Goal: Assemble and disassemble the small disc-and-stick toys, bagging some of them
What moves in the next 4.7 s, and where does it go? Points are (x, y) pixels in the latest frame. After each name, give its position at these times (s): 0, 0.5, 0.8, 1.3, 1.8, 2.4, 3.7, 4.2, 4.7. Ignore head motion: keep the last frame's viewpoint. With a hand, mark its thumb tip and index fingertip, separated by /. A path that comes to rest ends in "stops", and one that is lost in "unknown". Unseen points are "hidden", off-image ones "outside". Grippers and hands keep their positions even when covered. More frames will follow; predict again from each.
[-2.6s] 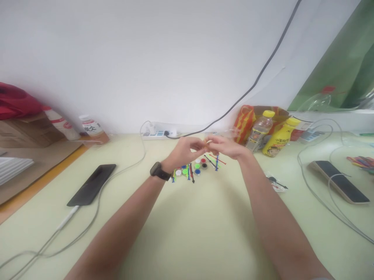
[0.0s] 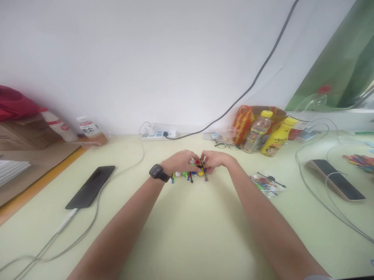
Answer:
clear plastic bag: (268, 184) (268, 184) (268, 184) (250, 180) (236, 171) (234, 148) (227, 135) (227, 135) hidden
black toy disc: hidden hidden hidden hidden hidden (222, 160) (215, 161) (217, 153) (220, 144)
black toy stick: hidden hidden hidden (250, 170) (238, 164) (221, 158) hidden (229, 156) (219, 138)
yellow toy disc: hidden hidden hidden hidden hidden (230, 169) hidden (236, 175) (236, 175)
left hand: (201, 171)/(200, 165) (203, 169)/(203, 163) (214, 164)/(212, 163) (235, 213)/(226, 212) (236, 212)/(227, 211) (234, 212)/(226, 211) (234, 213)/(226, 211) (235, 201)/(229, 202) (222, 146)/(222, 142)
right hand: (205, 170)/(201, 163) (206, 166)/(203, 160) (244, 152)/(243, 152) (255, 170)/(260, 178) (237, 154)/(245, 161) (244, 134)/(248, 139) (215, 166)/(212, 157) (231, 159)/(226, 159) (217, 137)/(216, 143)

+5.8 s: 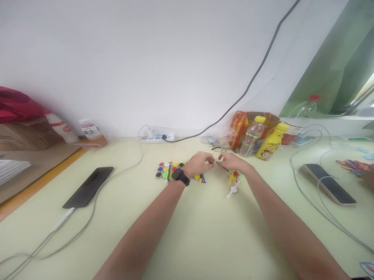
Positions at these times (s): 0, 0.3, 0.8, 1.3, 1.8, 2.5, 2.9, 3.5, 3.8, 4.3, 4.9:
yellow toy disc: (231, 177) (231, 176) (224, 159) (218, 155) (214, 166) stops
yellow toy stick: (231, 179) (232, 174) (225, 160) (220, 151) (225, 164) (223, 168) stops
red toy disc: (236, 174) (236, 174) (236, 174) (236, 174) (236, 174) (235, 169) (222, 153) (216, 151) (217, 168) (213, 175) (211, 173)
red toy stick: hidden hidden (238, 177) (238, 177) (238, 177) (237, 170) (222, 154) (223, 146) (228, 161) (228, 170) (228, 170)
white toy disc: (234, 189) (234, 189) (234, 189) (234, 189) (234, 189) (234, 189) (234, 189) (234, 189) (234, 189) (233, 188) (228, 173)
white toy stick: (232, 191) (232, 191) (232, 191) (232, 191) (232, 191) (232, 191) (232, 191) (232, 191) (232, 191) (231, 192) (226, 172)
left hand: (213, 166)/(213, 165) (209, 167)/(209, 164) (216, 159)/(216, 156) (219, 161)/(216, 159) (215, 170)/(216, 166) (208, 168)/(210, 164) (221, 158)/(222, 152) (218, 157)/(217, 155) (219, 173)/(219, 170) (208, 180)/(213, 174) (211, 174)/(212, 167)
right hand: (220, 163)/(219, 160) (236, 180)/(230, 176) (227, 162)/(225, 160) (219, 152)/(218, 154) (225, 166)/(229, 164) (236, 172)/(235, 170) (222, 155)/(220, 156) (216, 152)/(215, 152) (223, 161)/(223, 158) (237, 194)/(231, 185) (230, 181)/(229, 176)

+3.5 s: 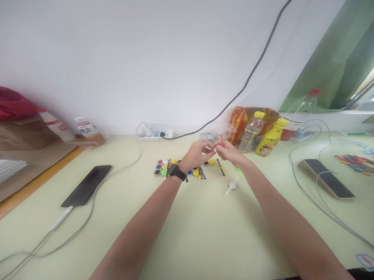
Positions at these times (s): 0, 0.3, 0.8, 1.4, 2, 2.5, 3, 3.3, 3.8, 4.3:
red toy disc: (214, 148) (215, 164) (211, 172) (209, 169) (208, 167) stops
red toy stick: (221, 142) (227, 157) (226, 167) stops
white toy disc: (233, 185) (233, 185) (232, 184) (227, 169) (219, 149) (215, 149) (213, 166) stops
white toy stick: (231, 187) (231, 187) (230, 188) (224, 169) (220, 146) (220, 148) (224, 168) stops
blue toy disc: hidden hidden hidden hidden hidden hidden (238, 162) (239, 162) (215, 145) (212, 151)
blue toy stick: hidden hidden hidden hidden (240, 164) (240, 164) (240, 164) (236, 160) (217, 146) (214, 151)
left hand: (216, 154)/(215, 152) (217, 169)/(218, 167) (207, 177)/(212, 171) (210, 171)/(210, 164) (221, 155)/(222, 148) (220, 159)/(217, 160) (217, 172)/(217, 170) (214, 169)/(217, 164) (217, 149)/(219, 143) (215, 157)/(215, 155)
right hand: (215, 148)/(213, 149) (222, 158)/(222, 154) (236, 190)/(230, 182) (229, 177)/(227, 173) (221, 152)/(221, 151) (217, 153)/(217, 153) (226, 157)/(227, 155) (238, 163)/(238, 160) (217, 145)/(213, 142) (215, 156)/(214, 152)

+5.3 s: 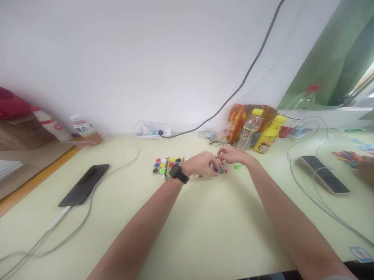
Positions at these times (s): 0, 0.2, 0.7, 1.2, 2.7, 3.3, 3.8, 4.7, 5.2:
blue toy disc: (214, 169) (212, 174) (208, 171) hidden (206, 170) stops
green toy disc: (238, 166) (238, 166) (239, 164) (231, 162) (217, 142) (212, 168) stops
green toy stick: (239, 166) (239, 166) (237, 163) (229, 160) (219, 140) (222, 162) (221, 163) hidden hidden
left hand: (216, 175)/(219, 173) (212, 179)/(213, 176) (209, 175)/(211, 169) (218, 177)/(214, 174) (218, 152)/(218, 150) (215, 178)/(215, 176) (213, 175)/(216, 161) (198, 146)/(196, 143) (172, 133)/(174, 136)
right hand: (218, 158)/(219, 158) (226, 158)/(232, 157) (237, 166)/(239, 162) (228, 166)/(227, 162) (217, 148)/(218, 147) (220, 163)/(223, 160) (216, 164)/(218, 158) (214, 158)/(216, 157) (217, 156)/(216, 154)

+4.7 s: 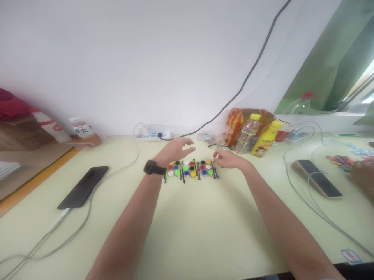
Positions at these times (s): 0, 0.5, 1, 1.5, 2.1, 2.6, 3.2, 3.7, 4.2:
left hand: (197, 149)/(195, 146) (172, 138)/(174, 140) (166, 164)/(169, 157) (171, 171)/(173, 161) (169, 168)/(172, 158) (171, 170)/(174, 161) (163, 160)/(168, 156) (162, 160)/(165, 153) (160, 159)/(163, 152)
right hand: (213, 161)/(214, 160) (216, 160)/(214, 158) (213, 159)/(209, 157) (209, 172)/(205, 163) (207, 173)/(205, 163) (205, 174)/(204, 162) (248, 158)/(232, 154) unknown

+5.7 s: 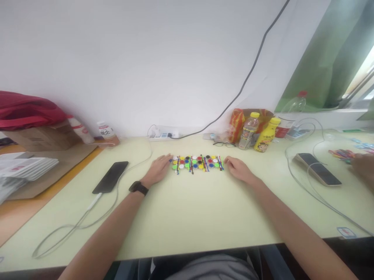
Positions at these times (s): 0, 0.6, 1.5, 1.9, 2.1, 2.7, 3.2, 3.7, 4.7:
green toy disc: (217, 165) (217, 165) (200, 185) stops
green toy stick: hidden hidden hidden (223, 164) (224, 163) (231, 159) (205, 184) (201, 179) (204, 181)
left hand: (169, 162)/(174, 156) (173, 161)/(169, 150) (200, 191)/(204, 183) (200, 189)/(203, 184) (200, 190)/(204, 184) (200, 188)/(204, 181) (199, 187)/(199, 170) (197, 179)/(193, 179) (195, 188)/(205, 185)
right hand: (230, 165)/(225, 165) (225, 164)/(221, 162) (204, 183)/(203, 183) (225, 163)/(226, 165) (223, 164)/(225, 166) (230, 159)/(230, 162) (203, 179)/(207, 183) (205, 179)/(206, 181) (206, 182)/(207, 180)

